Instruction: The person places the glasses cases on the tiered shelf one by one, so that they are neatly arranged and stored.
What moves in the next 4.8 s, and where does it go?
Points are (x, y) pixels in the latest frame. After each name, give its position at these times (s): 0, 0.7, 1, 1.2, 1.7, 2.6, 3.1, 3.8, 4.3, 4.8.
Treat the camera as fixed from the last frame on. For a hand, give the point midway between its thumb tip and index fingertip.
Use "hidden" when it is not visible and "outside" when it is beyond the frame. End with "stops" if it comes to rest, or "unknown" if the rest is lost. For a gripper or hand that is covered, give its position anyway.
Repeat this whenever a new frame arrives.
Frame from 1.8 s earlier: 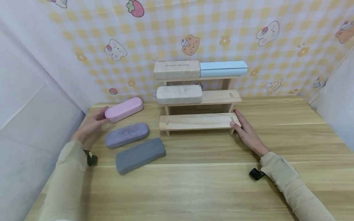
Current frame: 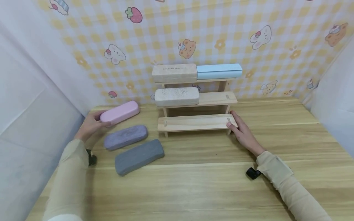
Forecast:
pink glasses case: (120, 114) (106, 102) (111, 92) (120, 88) (155, 81) (212, 90) (221, 92) stops
left hand: (106, 117) (90, 108) (95, 99) (104, 94) (137, 86) (196, 90) (207, 91) (210, 91) (209, 94) (208, 94)

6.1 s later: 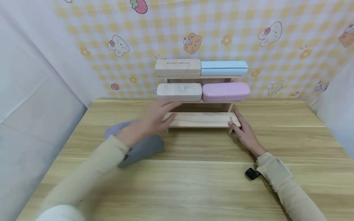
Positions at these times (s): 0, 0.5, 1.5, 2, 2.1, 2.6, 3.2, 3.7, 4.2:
purple glasses case: (119, 129) (119, 129) (128, 130) (128, 129) (128, 129) (128, 129) (126, 129) (122, 129) (123, 124)
left hand: (176, 110) (114, 122) (110, 130) (114, 130) (115, 130) (115, 132) (114, 131) (109, 130) (109, 126)

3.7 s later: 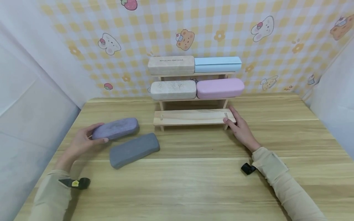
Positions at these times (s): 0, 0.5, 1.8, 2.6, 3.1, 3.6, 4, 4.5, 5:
purple glasses case: (116, 130) (117, 124) (142, 115) (166, 116) (173, 116) stops
left hand: (102, 131) (102, 126) (128, 116) (152, 115) (159, 115) (157, 114) (134, 128) (121, 155) (120, 155)

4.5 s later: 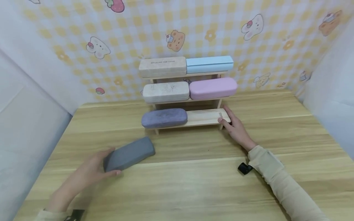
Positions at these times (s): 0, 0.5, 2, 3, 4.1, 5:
dark gray glasses case: (129, 155) (130, 155) (130, 155) (143, 148) (214, 112) (215, 113)
left hand: (114, 161) (114, 161) (113, 160) (126, 153) (196, 114) (203, 114)
right hand: (221, 111) (220, 111) (221, 110) (227, 107) (242, 104) (245, 104)

